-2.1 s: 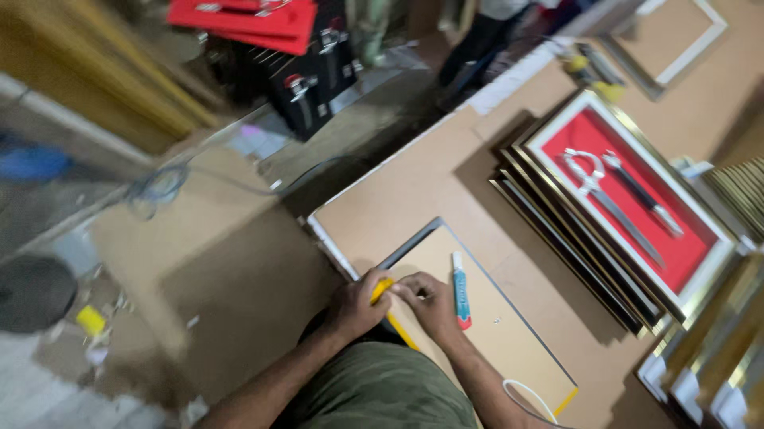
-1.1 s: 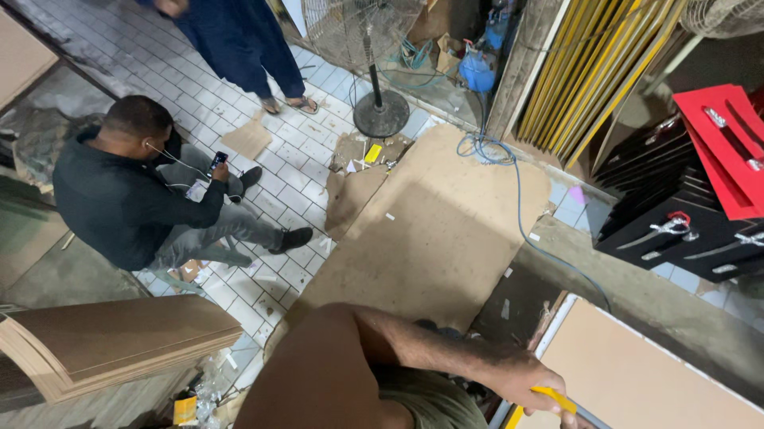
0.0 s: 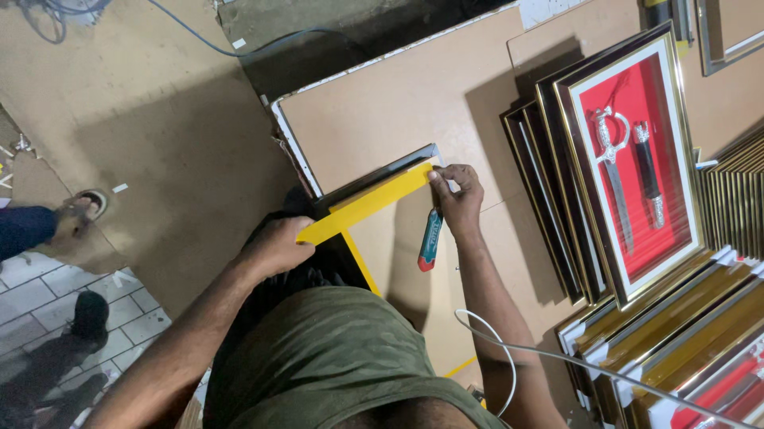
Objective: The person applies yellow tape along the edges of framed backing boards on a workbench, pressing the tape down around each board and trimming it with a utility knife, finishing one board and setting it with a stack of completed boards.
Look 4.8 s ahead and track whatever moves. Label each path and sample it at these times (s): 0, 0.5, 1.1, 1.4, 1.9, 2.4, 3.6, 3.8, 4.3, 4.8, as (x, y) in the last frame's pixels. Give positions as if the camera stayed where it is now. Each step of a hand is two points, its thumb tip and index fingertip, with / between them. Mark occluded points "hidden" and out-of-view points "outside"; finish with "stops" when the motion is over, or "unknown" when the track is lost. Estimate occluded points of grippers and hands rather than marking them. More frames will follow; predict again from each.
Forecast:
teal and red utility knife: (430, 236) (430, 236) (430, 236) (430, 236) (430, 236) (430, 236) (354, 236) (401, 240) (408, 251) (415, 262)
nearly empty yellow tape roll: (303, 236) (308, 226) (308, 228) (314, 208) (305, 221) (309, 202) (306, 204) (279, 196) (323, 203) (319, 202)
left hand: (309, 243)/(311, 231) (338, 212)/(328, 214) (334, 210)/(323, 208) (335, 208)/(323, 204) (337, 206)/(325, 201) (339, 206)/(324, 202) (330, 207)/(322, 196) (299, 199)/(287, 185) (345, 206)/(329, 187) (344, 202)/(319, 179)
right hand: (431, 172)/(436, 172) (434, 151)/(438, 149) (433, 151)/(437, 147) (434, 152)/(437, 148) (431, 150)/(448, 137) (348, 197)/(395, 163) (353, 258)/(353, 224) (390, 261)/(402, 239) (359, 222)/(344, 203) (413, 168)/(408, 160)

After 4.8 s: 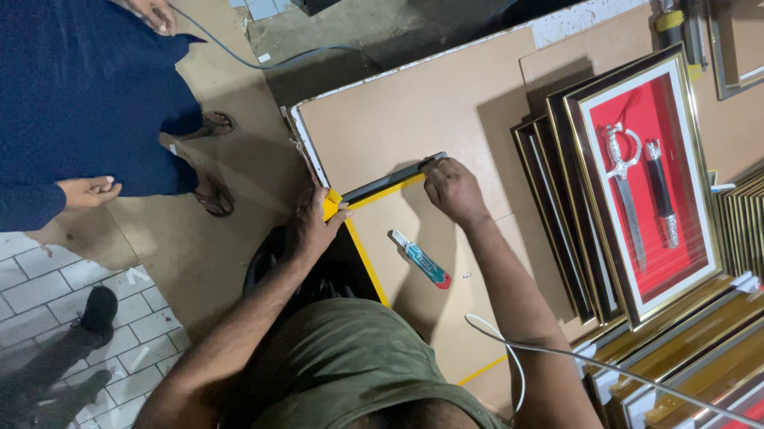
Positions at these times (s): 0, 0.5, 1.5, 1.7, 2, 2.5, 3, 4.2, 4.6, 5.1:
nearly empty yellow tape roll: (330, 205) (327, 207) (449, 297) (446, 270) (478, 286) (493, 352) (507, 350) (508, 344) (502, 336) (504, 337)
left hand: (354, 206)/(331, 183) (353, 211)/(335, 189) (458, 312)/(468, 296) (444, 282)/(452, 269) (479, 300)/(480, 293) (498, 362)/(504, 358) (505, 364)/(531, 354) (504, 345)/(511, 336) (494, 332)/(499, 325) (496, 333)/(501, 324)
right hand: (424, 176)/(419, 168) (365, 215)/(370, 201) (465, 308)/(469, 311) (512, 376)/(510, 377) (498, 364)/(496, 362) (522, 390)/(494, 339) (494, 366)/(502, 357) (505, 369)/(508, 372) (517, 366)/(519, 367) (521, 367)/(524, 369)

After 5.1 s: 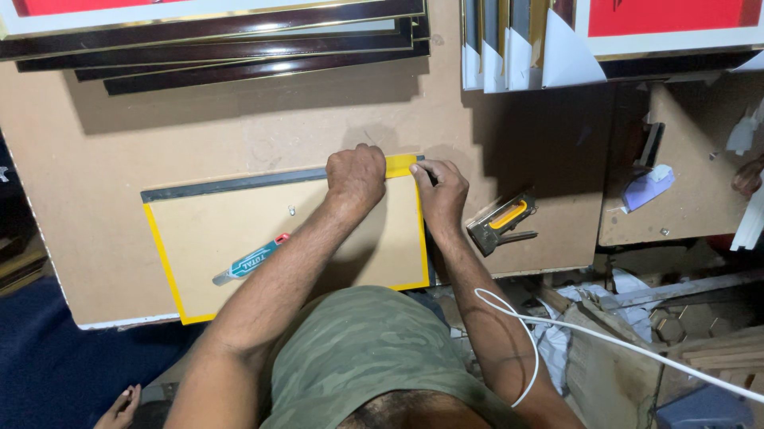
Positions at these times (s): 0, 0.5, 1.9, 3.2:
teal and red utility knife: (252, 260) (252, 260) (418, 210) (393, 200)
nearly empty yellow tape roll: (383, 167) (384, 162) (388, 147) hidden
left hand: (372, 178)/(367, 163) (376, 175)/(369, 161) (378, 156)/(374, 134) (348, 139)/(346, 120)
right hand: (415, 169)/(420, 165) (392, 171)/(440, 138) (415, 227)/(425, 197) (388, 217)/(394, 181)

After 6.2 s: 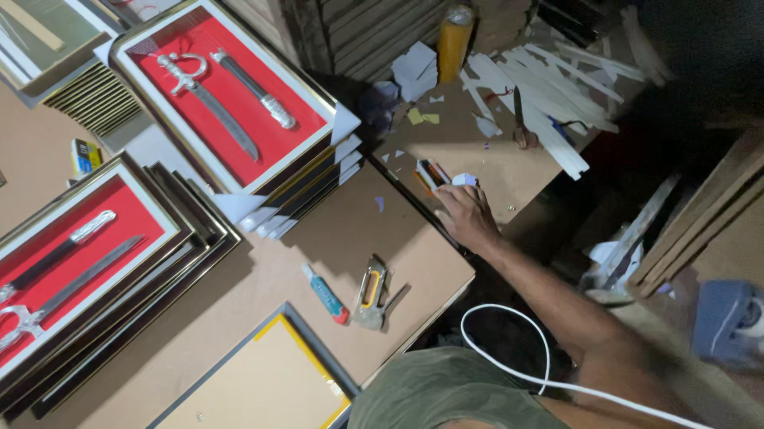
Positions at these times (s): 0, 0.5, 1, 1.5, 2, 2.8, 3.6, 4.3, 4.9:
plastic-wrapped pack of yellow tape rolls: (454, 44) (452, 24) (465, 55) (401, 252) outside outside (350, 404) (499, 136) (490, 137)
full yellow tape roll: hidden hidden hidden hidden hidden outside hidden hidden (448, 266)
right hand: (437, 216)/(434, 192) (435, 44)/outside (455, 71)/(466, 55) (444, 255)/(423, 219) (369, 405)/(354, 389) outside (382, 388)/(365, 393) (496, 135)/(502, 134) (423, 238)/(418, 237)

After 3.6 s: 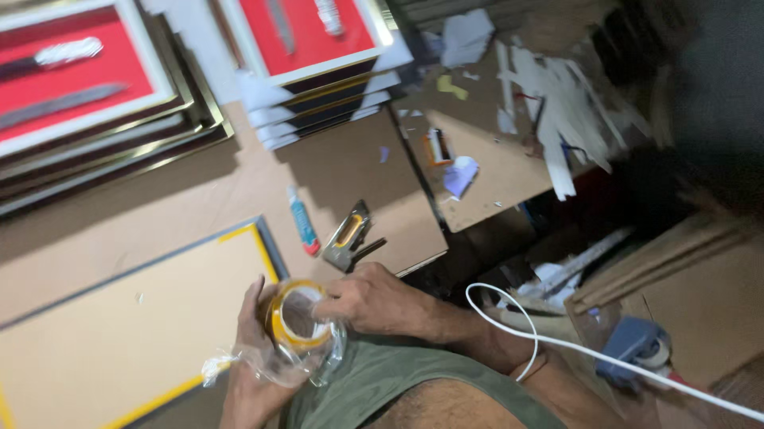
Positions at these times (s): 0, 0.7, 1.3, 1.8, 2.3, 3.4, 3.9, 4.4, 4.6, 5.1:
plastic-wrapped pack of yellow tape rolls: (300, 317) (508, 131) (500, 130) stops
full yellow tape roll: hidden hidden (436, 224) (290, 294) (171, 373) outside outside (193, 425) (186, 411) (201, 397)
right hand: (337, 311)/(321, 310) (509, 128)/(515, 129) (425, 190)/(418, 188) (328, 322)/(300, 247) (214, 385)/(189, 346) outside/(215, 413) outside (197, 418)/(184, 404) (216, 428)/(179, 384) (232, 378)/(209, 343)

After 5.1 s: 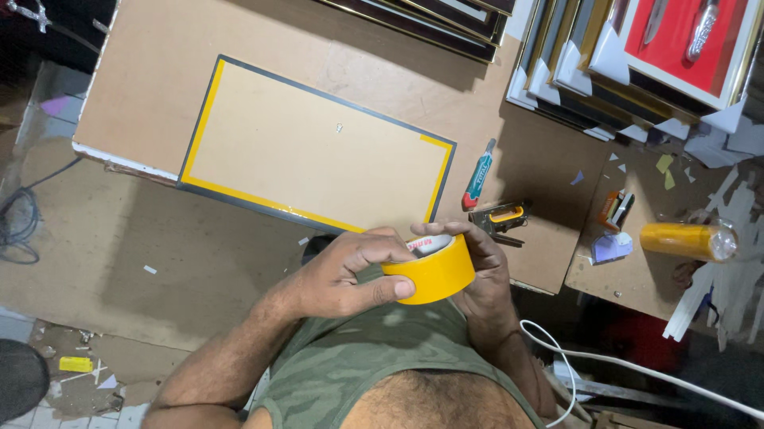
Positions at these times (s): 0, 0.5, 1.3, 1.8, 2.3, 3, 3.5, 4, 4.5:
full yellow tape roll: (429, 268) (418, 275) (384, 299) (386, 301) (389, 296) (391, 293) (395, 302) (396, 301) (395, 307)
left hand: (406, 292)/(415, 272) (414, 289)/(393, 285) (401, 232)/(392, 285) (410, 237)/(392, 287) (410, 230)/(408, 278) (411, 223)/(400, 274) (427, 236)/(413, 285) (428, 223)/(416, 278) (435, 232)/(419, 292)
right hand: (450, 272)/(449, 230) (434, 287)/(440, 236) (393, 300)/(423, 300) (396, 296)/(424, 300) (400, 293)/(433, 295) (410, 316)/(420, 258) (426, 300)/(424, 288) (430, 289)/(430, 278) (427, 305)/(424, 291)

